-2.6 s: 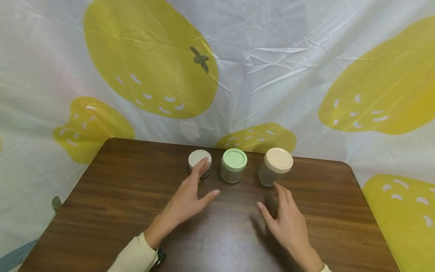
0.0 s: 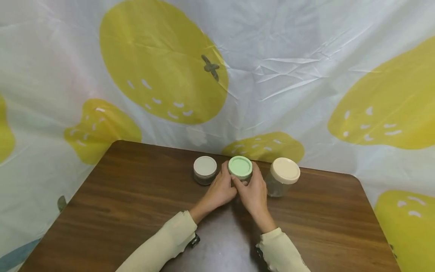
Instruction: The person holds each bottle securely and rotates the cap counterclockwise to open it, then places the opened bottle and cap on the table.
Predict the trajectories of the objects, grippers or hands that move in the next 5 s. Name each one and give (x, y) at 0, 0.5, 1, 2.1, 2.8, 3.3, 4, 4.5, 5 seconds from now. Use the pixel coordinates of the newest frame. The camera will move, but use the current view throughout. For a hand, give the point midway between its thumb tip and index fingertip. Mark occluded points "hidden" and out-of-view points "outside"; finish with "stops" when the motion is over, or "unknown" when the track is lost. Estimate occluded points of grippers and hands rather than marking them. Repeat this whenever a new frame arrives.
light green lid: (240, 166) (244, 174) (249, 190) (249, 223) (249, 222) stops
medium clear jar: (239, 180) (241, 188) (241, 202) (234, 228) stops
left hand: (237, 169) (238, 177) (241, 190) (243, 218) (244, 219) stops
right hand: (242, 167) (245, 173) (249, 189) (247, 221) (251, 218) (253, 210) (249, 214) stops

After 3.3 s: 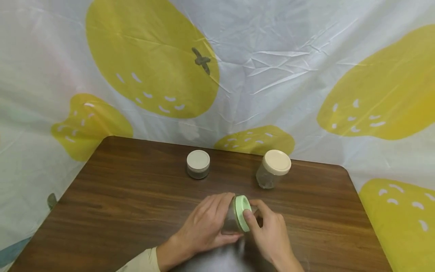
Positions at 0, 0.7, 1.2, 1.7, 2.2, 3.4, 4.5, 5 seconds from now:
light green lid: (243, 213) (244, 212) (244, 213) (245, 214) (246, 216) (248, 216) (249, 220) (249, 221)
right hand: (246, 202) (242, 206) (242, 207) (241, 208) (242, 210) (245, 208) (252, 217) (248, 216)

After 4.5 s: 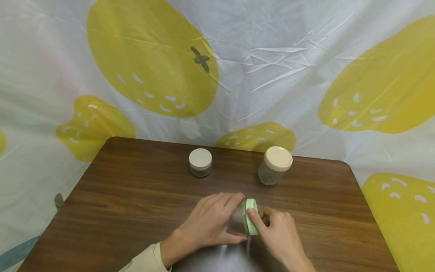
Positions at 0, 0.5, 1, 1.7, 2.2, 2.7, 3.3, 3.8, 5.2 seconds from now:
light green lid: (251, 216) (251, 217) (250, 216) (249, 217) (250, 216) (251, 218) (250, 216) (249, 214) (258, 208)
medium clear jar: (237, 218) (236, 218) (233, 218) (233, 217) (232, 218) (234, 219) (233, 218) (232, 216) (233, 209)
left hand: (246, 213) (244, 214) (243, 214) (242, 213) (242, 214) (244, 216) (243, 213) (243, 212) (239, 204)
right hand: (253, 213) (250, 213) (248, 211) (247, 210) (251, 205) (254, 212) (248, 209) (249, 204) (255, 203)

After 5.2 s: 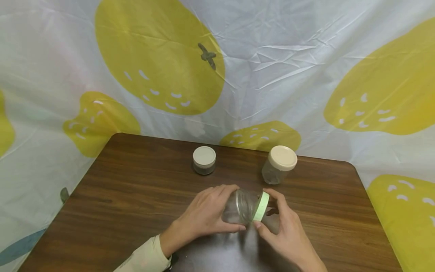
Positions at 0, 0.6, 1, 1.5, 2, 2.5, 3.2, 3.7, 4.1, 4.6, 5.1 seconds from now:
light green lid: (262, 207) (261, 207) (259, 208) (255, 209) (252, 201) (248, 193) (248, 189) stops
medium clear jar: (237, 207) (236, 202) (232, 192) (232, 183) (233, 174) (237, 168) (240, 163) stops
left hand: (242, 203) (240, 198) (235, 190) (234, 182) (236, 172) (239, 167) (242, 162) stops
right hand: (259, 202) (262, 204) (261, 205) (257, 207) (252, 199) (248, 192) (249, 188) stops

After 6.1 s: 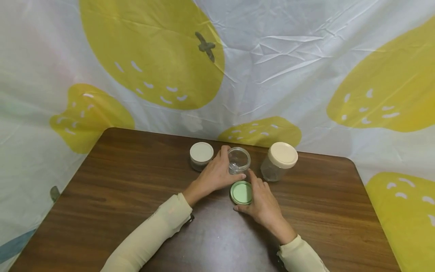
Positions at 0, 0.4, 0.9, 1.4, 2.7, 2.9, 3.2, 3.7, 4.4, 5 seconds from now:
left hand: (239, 161) (239, 161) (241, 158) (237, 158) (202, 152) (200, 153) stops
right hand: (243, 185) (243, 186) (244, 184) (248, 182) (213, 168) (210, 161) (206, 154) (206, 150) (204, 153) (200, 154)

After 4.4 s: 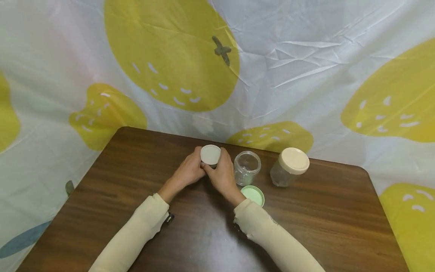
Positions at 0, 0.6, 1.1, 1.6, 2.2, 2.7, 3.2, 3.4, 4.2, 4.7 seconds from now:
small jar with gray-white lid: (210, 157) (208, 158) (224, 166) (240, 185) (250, 203) (251, 214) (252, 218) stops
left hand: (207, 158) (210, 156) (222, 165) (241, 182) (251, 201) (252, 212) (253, 216) (254, 217) (250, 216) (250, 215)
right hand: (214, 155) (211, 156) (228, 164) (243, 182) (254, 201) (255, 211) (262, 207) (259, 210) (253, 211) (253, 214)

